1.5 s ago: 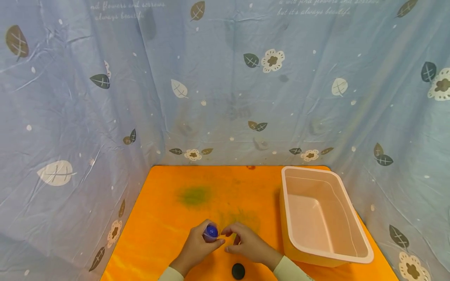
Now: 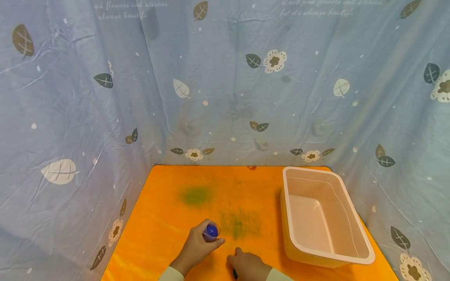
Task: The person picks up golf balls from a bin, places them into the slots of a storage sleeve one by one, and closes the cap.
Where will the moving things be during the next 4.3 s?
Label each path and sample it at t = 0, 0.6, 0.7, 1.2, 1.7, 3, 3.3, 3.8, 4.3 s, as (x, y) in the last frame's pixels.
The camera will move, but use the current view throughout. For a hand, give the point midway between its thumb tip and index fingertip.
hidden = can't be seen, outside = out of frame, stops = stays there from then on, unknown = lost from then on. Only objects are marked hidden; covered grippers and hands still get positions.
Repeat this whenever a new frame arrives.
clear golf ball storage sleeve: (210, 236) (212, 235) (213, 235) (215, 235) (222, 236) (229, 240) (228, 237) (233, 226) (236, 229)
round black cap: (236, 274) (238, 235) (239, 227) (244, 215) (229, 227) (233, 236) (234, 232) (234, 219) (237, 222)
blue golf ball: (212, 230) (214, 229) (215, 230) (217, 231) (223, 231) hidden hidden hidden hidden
left hand: (223, 237) (225, 236) (226, 236) (229, 236) (236, 236) (242, 241) (243, 234) (247, 229) (248, 230)
right hand: (231, 279) (233, 242) (235, 232) (240, 218) (227, 230) (231, 243) (230, 235) (244, 222) (248, 226)

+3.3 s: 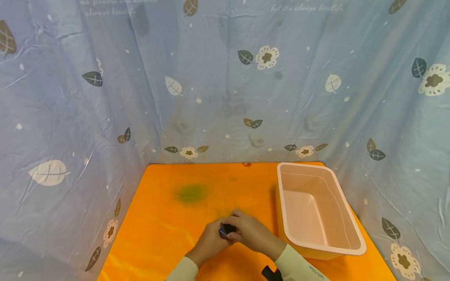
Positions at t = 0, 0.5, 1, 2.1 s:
clear golf ball storage sleeve: (224, 234) (228, 224) (231, 226) (233, 228)
round black cap: (229, 229) (229, 217) (232, 220) (233, 219)
right hand: (225, 232) (239, 218) (243, 223) (236, 218)

